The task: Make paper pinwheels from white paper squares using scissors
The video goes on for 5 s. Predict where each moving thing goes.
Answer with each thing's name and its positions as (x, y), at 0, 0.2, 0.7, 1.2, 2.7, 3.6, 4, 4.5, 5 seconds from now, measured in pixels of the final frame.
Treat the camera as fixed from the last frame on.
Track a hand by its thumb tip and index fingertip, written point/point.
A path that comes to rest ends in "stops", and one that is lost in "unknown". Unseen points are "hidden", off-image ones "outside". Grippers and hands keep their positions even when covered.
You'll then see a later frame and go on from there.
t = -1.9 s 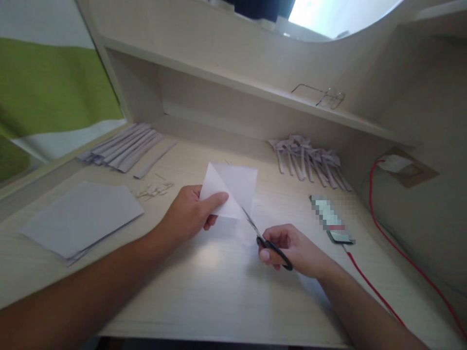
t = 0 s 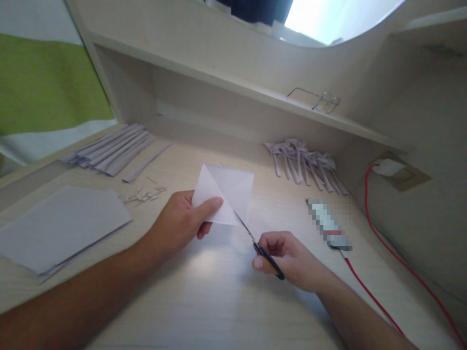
creased white paper square: (223, 194) (224, 195) (229, 201) (230, 202) (255, 243) (256, 216) (257, 215) (237, 193) (227, 178)
black-handled scissors: (258, 247) (257, 245) (257, 246) (257, 245) (283, 213) (292, 216) (291, 214) (271, 228) (262, 236)
left hand: (224, 201)/(207, 227) (224, 201)/(207, 226) (229, 206)/(211, 231) (229, 207)/(211, 233) (245, 249)/(239, 255) (251, 217)/(244, 225) (254, 223)/(244, 233) (236, 201)/(227, 210) (230, 192)/(225, 193)
right hand: (250, 268)/(266, 264) (250, 266)/(267, 264) (249, 267)/(265, 265) (249, 264)/(266, 265) (267, 237)/(270, 223) (270, 223)/(273, 227) (269, 226)/(274, 229) (257, 241)/(259, 244) (251, 253)/(258, 256)

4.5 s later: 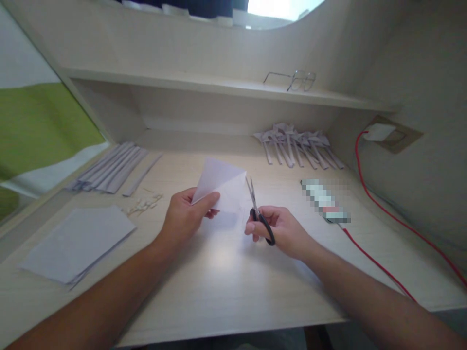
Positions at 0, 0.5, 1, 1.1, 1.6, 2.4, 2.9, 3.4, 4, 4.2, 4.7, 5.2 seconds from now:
creased white paper square: (222, 187) (207, 174) (215, 179) (216, 180) (215, 178) (222, 186) (223, 188) (225, 188) (225, 190) (225, 190) (220, 186) (243, 227)
black-handled scissors: (258, 212) (252, 221) (251, 225) (251, 225) (251, 225) (251, 226) (251, 225) (251, 225) (250, 224) (250, 224) (251, 225) (279, 193)
left hand: (220, 194)/(216, 204) (212, 186)/(210, 188) (215, 189)/(213, 196) (215, 190)/(213, 197) (215, 189)/(213, 201) (221, 195)/(216, 209) (223, 196)/(218, 209) (224, 196)/(219, 210) (224, 197)/(220, 210) (224, 197)/(219, 211) (217, 191)/(214, 203) (235, 227)/(228, 237)
right hand: (244, 226)/(249, 228) (242, 238)/(252, 239) (241, 244)/(254, 243) (241, 244)/(255, 243) (240, 241)/(263, 244) (240, 241)/(261, 244) (239, 239)/(260, 244) (240, 238)/(261, 244) (240, 238)/(260, 245) (240, 238)/(260, 245) (240, 241)/(260, 243) (257, 210)/(263, 204)

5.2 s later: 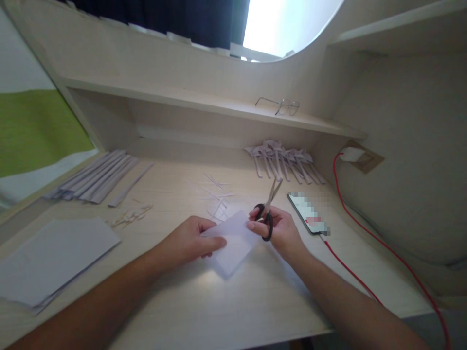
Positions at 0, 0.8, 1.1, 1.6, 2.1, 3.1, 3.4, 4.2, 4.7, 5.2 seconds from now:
creased white paper square: (233, 241) (233, 216) (230, 215) (232, 223) (203, 192) (210, 198) (210, 197) (212, 199) (215, 202) (216, 204)
black-handled scissors: (267, 208) (266, 209) (264, 211) (266, 212) (240, 238) stops
left hand: (226, 241)/(218, 251) (227, 222)/(227, 228) (225, 219)/(225, 226) (227, 229)/(221, 241) (203, 198)/(201, 213) (209, 204)/(206, 217) (210, 205)/(207, 218) (211, 206)/(207, 219) (214, 210)/(211, 224) (216, 213)/(212, 228)
right hand: (246, 224)/(252, 218) (247, 223)/(250, 225) (246, 225)/(250, 229) (246, 225)/(251, 230) (229, 254)/(239, 257) (228, 259)/(247, 260) (228, 258)/(248, 259) (229, 255)/(249, 261) stops

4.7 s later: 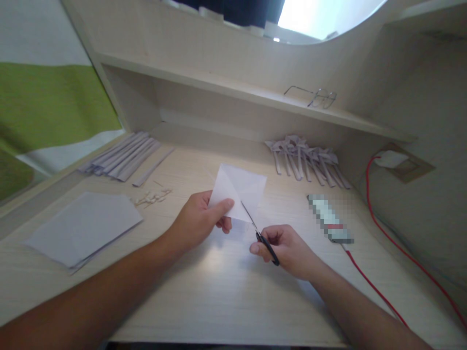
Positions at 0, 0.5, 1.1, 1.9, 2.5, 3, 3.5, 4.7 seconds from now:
creased white paper square: (237, 193) (239, 195) (239, 195) (231, 187) (247, 230) (248, 234) (252, 212) (235, 184)
black-handled scissors: (260, 235) (260, 235) (260, 234) (260, 235) (281, 212) (279, 215) (286, 211) (261, 235)
left hand: (236, 202)/(231, 216) (237, 205)/(232, 220) (238, 204)/(232, 219) (231, 195)/(225, 210) (241, 239)/(243, 245) (241, 231)/(240, 232) (247, 220)/(241, 232) (226, 193)/(218, 212)
right hand: (248, 249)/(267, 257) (248, 248)/(267, 257) (248, 247)/(266, 257) (248, 250)/(268, 254) (263, 226)/(268, 222) (261, 229)/(267, 230) (265, 224)/(273, 232) (251, 251)/(266, 256)

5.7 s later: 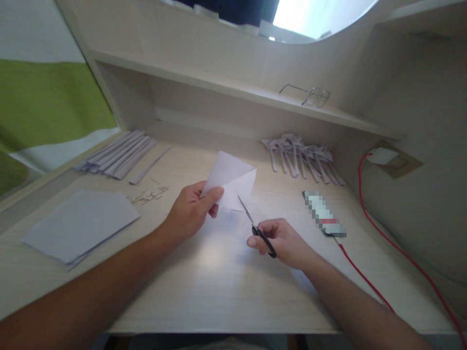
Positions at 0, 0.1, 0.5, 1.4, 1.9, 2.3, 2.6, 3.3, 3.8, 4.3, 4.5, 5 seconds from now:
creased white paper square: (231, 182) (232, 183) (234, 187) (236, 190) (236, 190) (233, 189) (235, 190) (241, 193) (248, 222) (238, 219) (232, 207) (232, 208)
black-handled scissors: (256, 228) (256, 229) (256, 228) (256, 227) (256, 226) (265, 211) (269, 203) (274, 216) (274, 214) (273, 210) stops
left hand: (224, 190)/(216, 207) (225, 190)/(217, 207) (228, 193)/(219, 211) (230, 196)/(221, 215) (230, 196)/(221, 214) (229, 195)/(225, 210) (230, 197)/(225, 213) (240, 201)/(230, 218) (246, 223)/(250, 212) (243, 220)/(241, 221) (238, 207)/(238, 210) (237, 208)/(236, 212)
right hand: (245, 242)/(262, 251) (245, 242)/(263, 251) (245, 243)/(261, 249) (245, 240)/(261, 249) (244, 240)/(262, 250) (267, 218)/(267, 216) (271, 210)/(272, 212) (279, 204)/(277, 209) (262, 225)/(263, 224) (260, 214)/(264, 199) (261, 223)/(256, 214) (254, 232)/(251, 231)

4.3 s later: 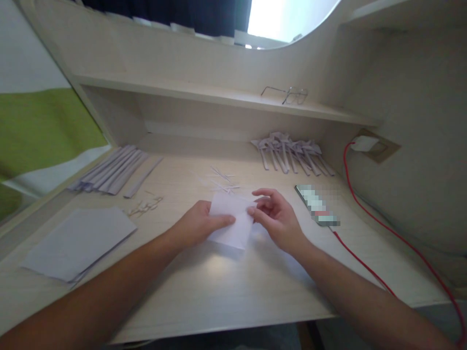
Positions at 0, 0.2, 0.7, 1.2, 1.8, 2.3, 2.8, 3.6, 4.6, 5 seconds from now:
creased white paper square: (231, 219) (225, 209) (224, 209) (226, 210) (227, 210) (228, 211) (232, 222) (229, 212) stops
left hand: (236, 219)/(235, 221) (230, 208)/(231, 210) (229, 208)/(230, 213) (233, 210)/(232, 208) (234, 210)/(232, 210) (234, 212)/(231, 215) (238, 225)/(235, 226) (235, 211)/(234, 209) stops
right hand: (251, 212)/(254, 197) (253, 220)/(247, 212) (247, 229)/(244, 228) (250, 224)/(250, 222) (250, 223)/(251, 221) (250, 221)/(255, 215) (251, 219)/(257, 209) (252, 216)/(251, 213) (250, 226)/(247, 225) (249, 225)/(246, 224)

